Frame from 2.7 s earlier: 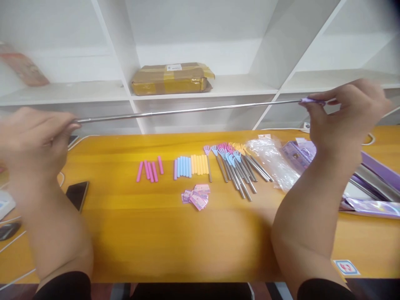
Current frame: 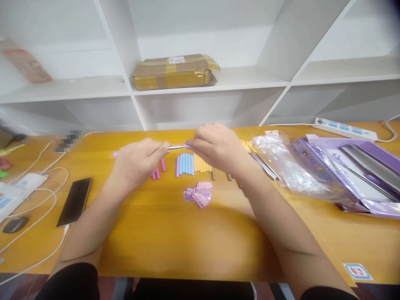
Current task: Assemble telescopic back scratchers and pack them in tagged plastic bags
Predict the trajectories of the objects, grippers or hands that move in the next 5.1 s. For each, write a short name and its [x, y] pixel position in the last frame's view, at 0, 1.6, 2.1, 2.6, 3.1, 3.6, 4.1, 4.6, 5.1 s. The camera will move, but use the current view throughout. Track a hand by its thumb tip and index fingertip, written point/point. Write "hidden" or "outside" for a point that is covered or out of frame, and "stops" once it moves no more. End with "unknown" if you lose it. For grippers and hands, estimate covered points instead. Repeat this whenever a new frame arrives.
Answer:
purple back scratcher with grip: [168, 148] [163, 149] [162, 131] [176, 157] [179, 150] [218, 135] [208, 141] [221, 141] [229, 129]
clear plastic bag: hidden hidden hidden [123, 140] [131, 149] [116, 140] [90, 135] [83, 136] [92, 153]
left hand: [159, 151]/[162, 156] [160, 152]/[161, 156] [164, 144]/[169, 142] [182, 167]/[176, 164] [175, 170]/[171, 165] [147, 136]/[151, 125] [163, 139]/[158, 139] [152, 135]/[142, 143] [158, 140]/[148, 145]

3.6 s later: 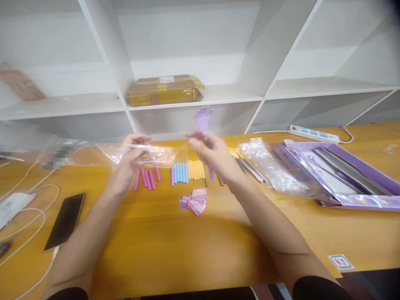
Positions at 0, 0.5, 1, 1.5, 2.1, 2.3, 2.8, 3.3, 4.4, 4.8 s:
purple back scratcher with grip: [207, 146] [199, 152] [209, 151] [215, 141] [199, 157] [198, 157] [193, 162] [189, 156] [152, 156] [144, 152]
clear plastic bag: [116, 154] [93, 150] [87, 152] [94, 167] [94, 161] [95, 155] [95, 156] [98, 155] [108, 154] [109, 149]
left hand: [145, 149]/[148, 140] [159, 151]/[154, 151] [149, 148]/[140, 156] [154, 153]/[146, 157] [154, 152]/[147, 158] [158, 155]/[154, 156] [171, 167]/[167, 163] [159, 154]/[156, 153] [165, 155]/[163, 156] [156, 151]/[155, 152]
right hand: [188, 143]/[189, 141] [190, 145]/[183, 153] [196, 152]/[199, 160] [200, 142]/[199, 150] [188, 159]/[189, 165] [187, 161]/[187, 165] [183, 169]/[180, 147] [196, 160]/[205, 167] [187, 158]/[186, 165] [192, 154]/[190, 155]

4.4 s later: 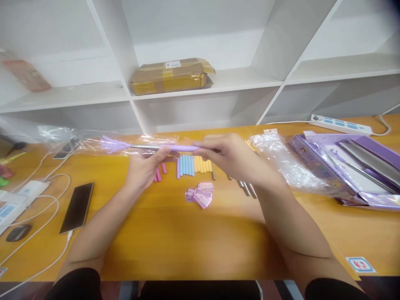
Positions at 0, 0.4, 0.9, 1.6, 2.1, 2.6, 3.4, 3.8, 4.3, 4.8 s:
purple back scratcher with grip: [156, 148] [147, 143] [132, 147] [133, 142] [143, 141] [142, 139] [141, 145] [137, 143] [127, 140] [118, 143]
clear plastic bag: [109, 144] [110, 139] [119, 143] [124, 140] [135, 138] [134, 135] [130, 136] [123, 133] [111, 130] [102, 138]
left hand: [170, 146]/[167, 147] [160, 141]/[159, 142] [172, 150]/[172, 149] [168, 148]/[166, 148] [174, 153]/[173, 154] [179, 157]/[177, 158] [186, 174]/[182, 162] [188, 176]/[174, 158] [183, 168]/[177, 151] [178, 158]/[167, 153]
right hand: [194, 149]/[193, 158] [199, 145]/[197, 147] [186, 151]/[181, 141] [195, 146]/[181, 134] [188, 161]/[186, 165] [180, 165]/[182, 166] [178, 163]/[191, 171] [180, 161]/[182, 176] [175, 152]/[183, 161] [172, 167]/[174, 157]

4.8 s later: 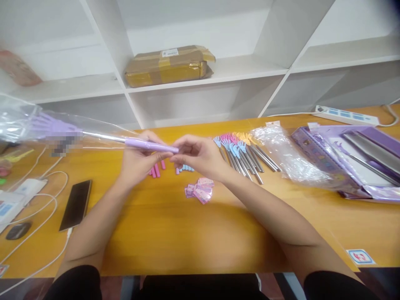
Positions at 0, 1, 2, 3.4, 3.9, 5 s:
purple back scratcher with grip: [109, 138] [152, 149] [180, 183] [183, 206] stops
clear plastic bag: [91, 133] [142, 141] [180, 176] [182, 195] stops
pink paper tag: hidden hidden [201, 172] [179, 150] [182, 155] [179, 162]
left hand: [175, 153]/[164, 149] [136, 124]/[139, 127] [175, 149]/[173, 148] [171, 144]/[177, 160] [175, 147]/[177, 161] [171, 144]/[183, 151]
right hand: [169, 163]/[171, 152] [184, 184]/[191, 184] [205, 174]/[210, 175] [187, 142]/[173, 141] [187, 148]/[177, 151] [190, 148]/[180, 150]

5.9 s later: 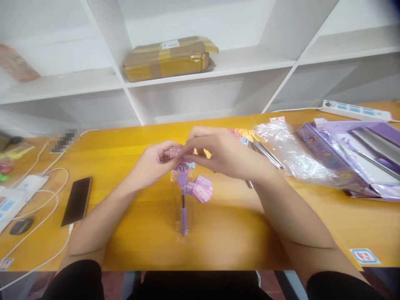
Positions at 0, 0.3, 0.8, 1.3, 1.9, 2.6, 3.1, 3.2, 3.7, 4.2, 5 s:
purple back scratcher with grip: [183, 200] [185, 200] [184, 199] [183, 200] [177, 195] outside [369, 154] hidden hidden hidden hidden
clear plastic bag: [183, 193] [184, 193] [184, 193] [183, 194] [177, 189] outside [369, 150] hidden hidden hidden hidden
left hand: [187, 160]/[187, 153] [188, 161]/[188, 154] [187, 157]/[188, 151] [182, 164]/[188, 155] [177, 158]/[180, 150] [168, 146]/[172, 145] [168, 149]/[172, 149] [166, 148]/[170, 149] [156, 146]/[160, 151] [156, 145]/[160, 151] [179, 161]/[173, 156]
right hand: [186, 159]/[183, 161] [186, 162]/[188, 164] [182, 157]/[191, 149] [190, 162]/[188, 153] [174, 218]/[177, 208] outside [341, 141]/[352, 135] [338, 146]/[347, 141] [327, 97]/[327, 97] [209, 134]/[214, 135] [208, 139]/[214, 138]

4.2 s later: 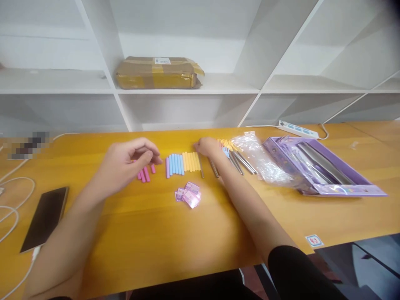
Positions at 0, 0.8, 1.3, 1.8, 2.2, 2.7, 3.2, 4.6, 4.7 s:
metal rod with purple claw head: [200, 163] [200, 163] [200, 163] [208, 160] [235, 127] [285, 104] [260, 113] [237, 118] [240, 120]
purple handle grip: [168, 167] [168, 167] [164, 162] [160, 156] [159, 141] [178, 152] [176, 150] [145, 137] [144, 137]
left hand: [154, 152]/[156, 158] [170, 168]/[163, 163] unknown
right hand: [196, 144]/[201, 145] [195, 148]/[200, 147] [197, 150]/[200, 147] [201, 148]/[202, 146] [221, 111]/[227, 119] [311, 81]/[287, 93] [277, 96]/[250, 100] [238, 112]/[236, 110] [233, 117]/[234, 111]

